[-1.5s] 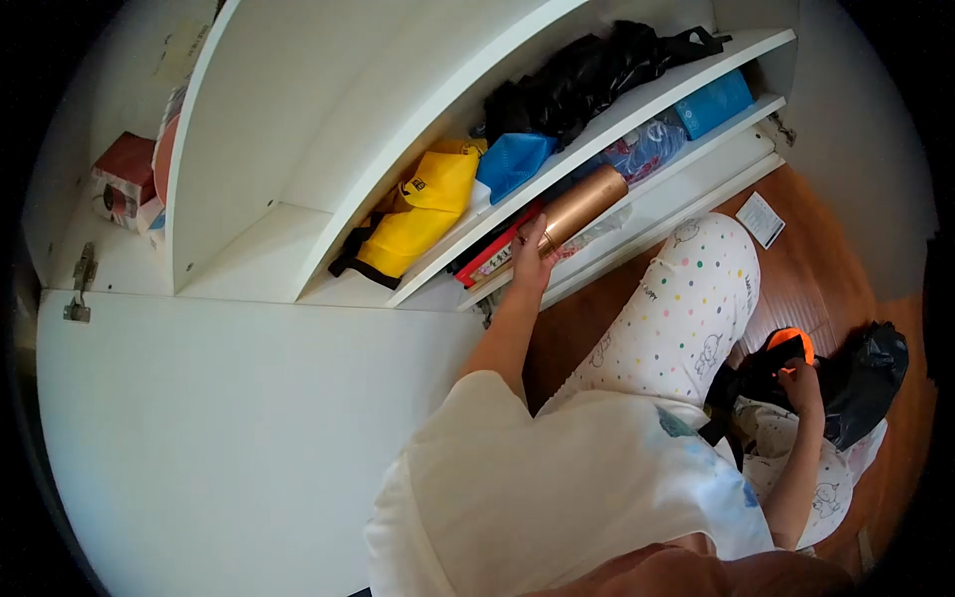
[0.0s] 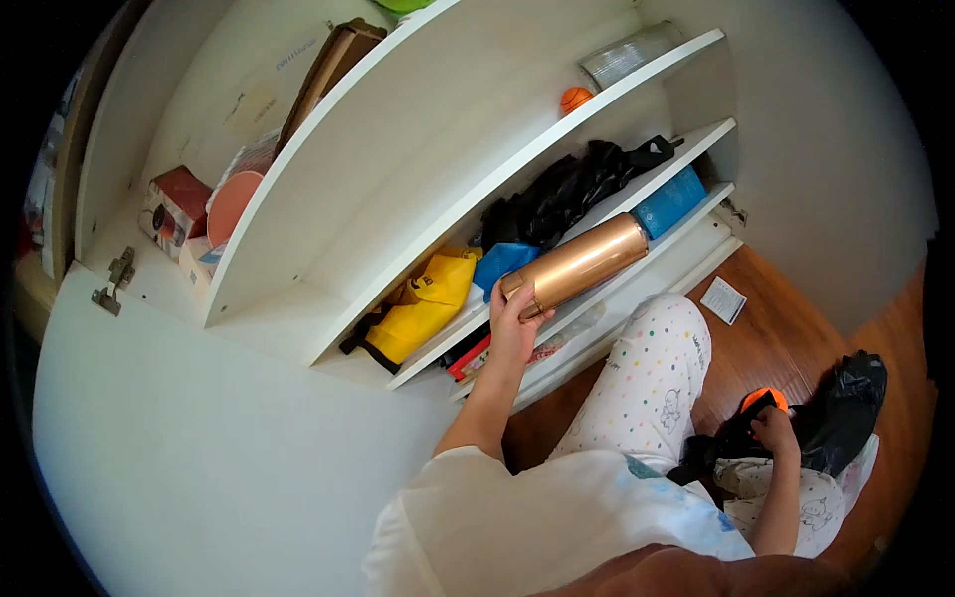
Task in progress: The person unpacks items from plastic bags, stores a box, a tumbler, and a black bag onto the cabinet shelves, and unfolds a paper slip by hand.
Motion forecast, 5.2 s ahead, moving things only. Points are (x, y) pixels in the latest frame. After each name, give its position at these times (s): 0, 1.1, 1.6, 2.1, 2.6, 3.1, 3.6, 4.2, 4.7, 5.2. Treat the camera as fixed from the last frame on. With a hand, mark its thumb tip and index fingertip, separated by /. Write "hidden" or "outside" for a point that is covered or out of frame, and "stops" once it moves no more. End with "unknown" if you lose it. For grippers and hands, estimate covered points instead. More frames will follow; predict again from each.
copper metal tumbler: (576, 264) (599, 264) (605, 264) (682, 307) (726, 263) (669, 118) (652, 132) (654, 139) (672, 137) (672, 137)
left hand: (526, 286)/(518, 272) (553, 279)/(545, 270) (559, 278)/(551, 268) (631, 314)/(624, 292) (683, 263)/(671, 241) (647, 109)/(638, 118) (645, 121)/(616, 125) (648, 166)/(629, 161) (638, 134)/(630, 126) (705, 173)/(705, 164)
right hand: (755, 425)/(762, 417) (753, 426)/(759, 418) (752, 424)/(759, 417) (738, 394)/(738, 384) (766, 381)/(760, 381) (750, 396)/(756, 391) (747, 397)/(752, 389) (740, 408)/(745, 400) (737, 417)/(743, 410) (739, 423)/(745, 419)

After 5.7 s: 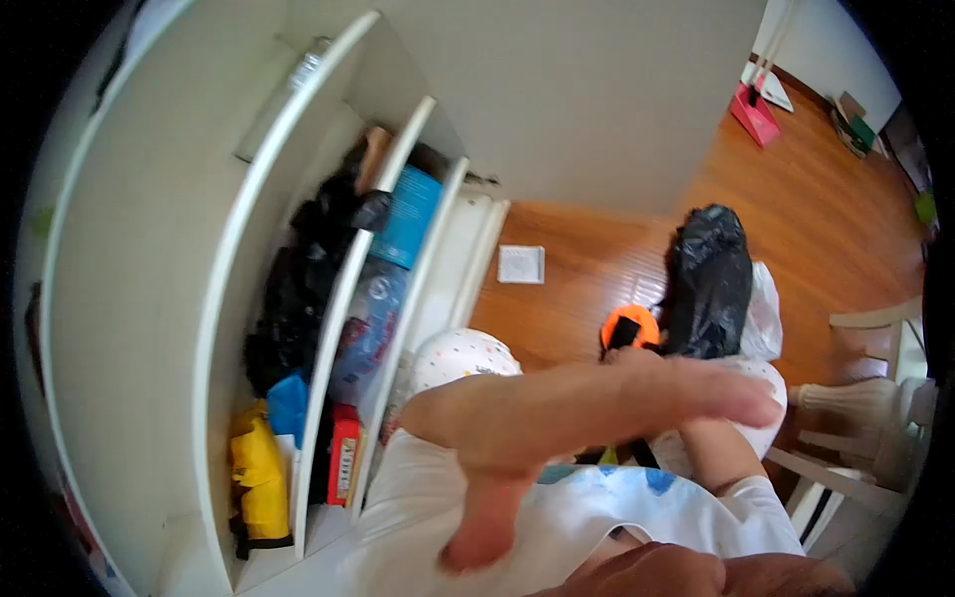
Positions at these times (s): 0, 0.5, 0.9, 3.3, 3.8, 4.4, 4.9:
left hand: outside/(815, 388) (445, 549)/(740, 533) (498, 563)/(732, 550) unknown

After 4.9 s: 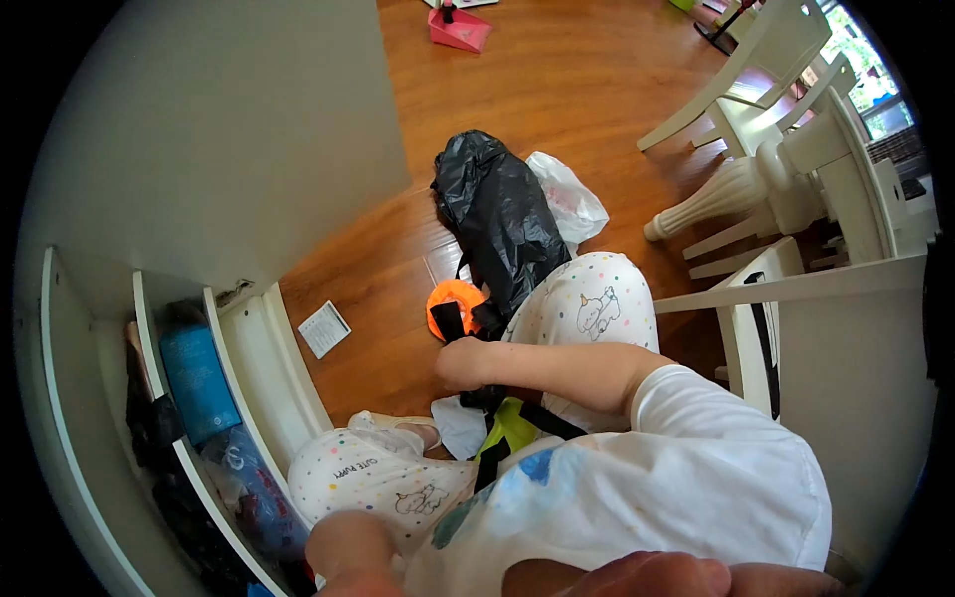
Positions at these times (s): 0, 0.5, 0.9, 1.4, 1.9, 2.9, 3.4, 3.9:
large black plastic bag: (501, 218) (501, 218) (501, 218) (501, 218) (498, 218) (447, 251) (403, 321) (326, 297)
right hand: (455, 384)/(457, 378) (452, 384)/(456, 378) (450, 387)/(453, 380) (460, 362)/(460, 357) (493, 243)/(520, 224) (426, 216)/(429, 215) (420, 409)/(427, 393) (401, 288)/(410, 283)

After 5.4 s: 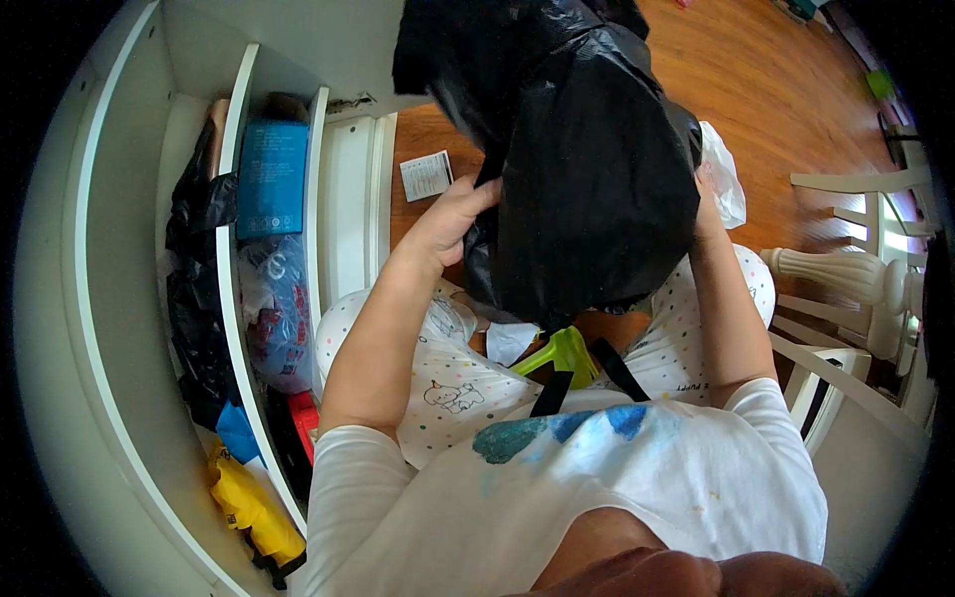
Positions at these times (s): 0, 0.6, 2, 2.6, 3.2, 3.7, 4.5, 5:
large black plastic bag: (575, 164) (555, 133) (538, 151) (537, 165) (497, 208) (492, 163) (520, 148) (548, 172)
left hand: (505, 172)/(520, 171) (440, 146)/(446, 119) (452, 143)/(451, 120) (489, 168)/(479, 152) (502, 185)/(510, 172) (387, 196)/(418, 147) (480, 213)/(485, 165) (467, 145)/(481, 145)
right hand: (662, 152)/(652, 140) (670, 127)/(671, 109) (642, 135)/(643, 125) (620, 141)/(635, 157) (611, 130)/(599, 139) (608, 145)/(587, 164) (675, 118)/(639, 124) (608, 156)/(565, 174)

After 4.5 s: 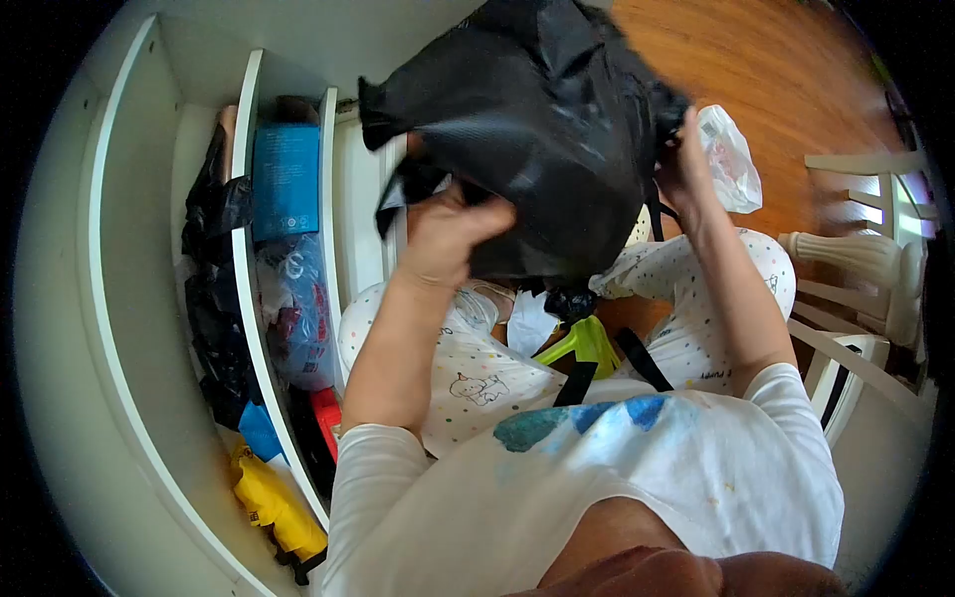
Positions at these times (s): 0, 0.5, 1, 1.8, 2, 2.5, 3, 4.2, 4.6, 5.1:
large black plastic bag: (537, 137) (574, 160) (564, 147) (578, 146) (579, 152) (540, 139) (501, 127) (529, 144) (536, 166) (531, 177)
left hand: (499, 204)/(502, 155) (483, 137)/(496, 136) (504, 144)/(518, 141) (590, 219)/(554, 147) (594, 216)/(575, 164) (513, 144)/(505, 114) (415, 118)/(435, 95) (477, 126)/(489, 112) (522, 150)/(519, 138) unknown
right hand: (689, 103)/(653, 110) (624, 143)/(581, 162) (564, 231)/(558, 188) (602, 150)/(581, 149) (598, 147)/(579, 150) (598, 136)/(574, 163) (582, 156)/(556, 170) (573, 245)/(556, 225) (580, 248)/(564, 231) (582, 257)/(569, 240)

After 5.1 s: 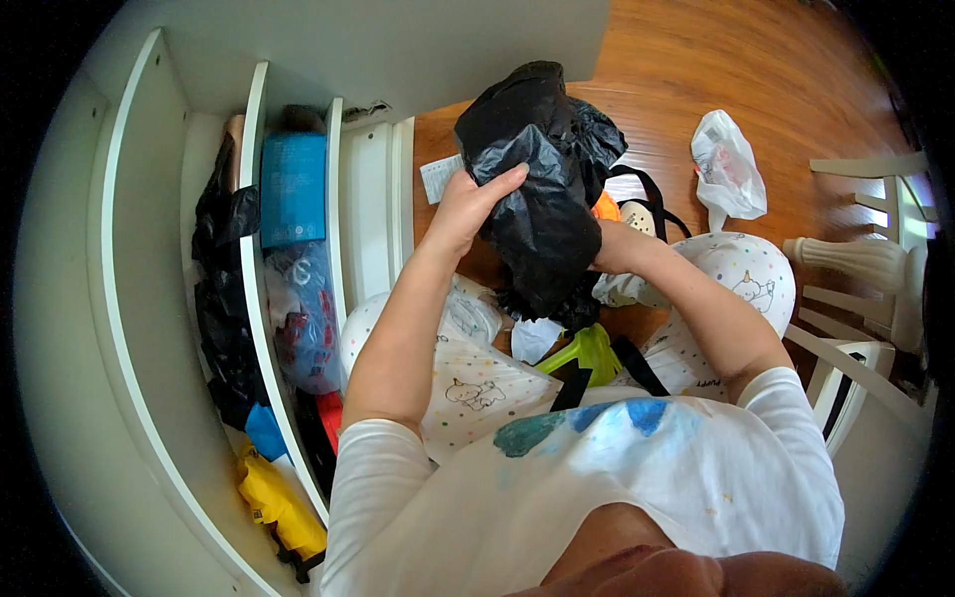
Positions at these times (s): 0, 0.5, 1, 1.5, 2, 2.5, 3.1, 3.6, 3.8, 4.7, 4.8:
large black plastic bag: (530, 187) (529, 186) (536, 192) (548, 211) (547, 210) (546, 200) (547, 162) (556, 236) (541, 235) (561, 194) (567, 183)
right hand: (581, 265)/(568, 249) (577, 260)/(567, 242) (577, 260)/(575, 247) (589, 271)/(578, 256) (579, 270)/(563, 254) (573, 247)/(556, 223) (610, 138)/(596, 134) (591, 147)/(570, 173) (596, 162)/(560, 176) (601, 168)/(586, 167) (616, 154)/(594, 159)

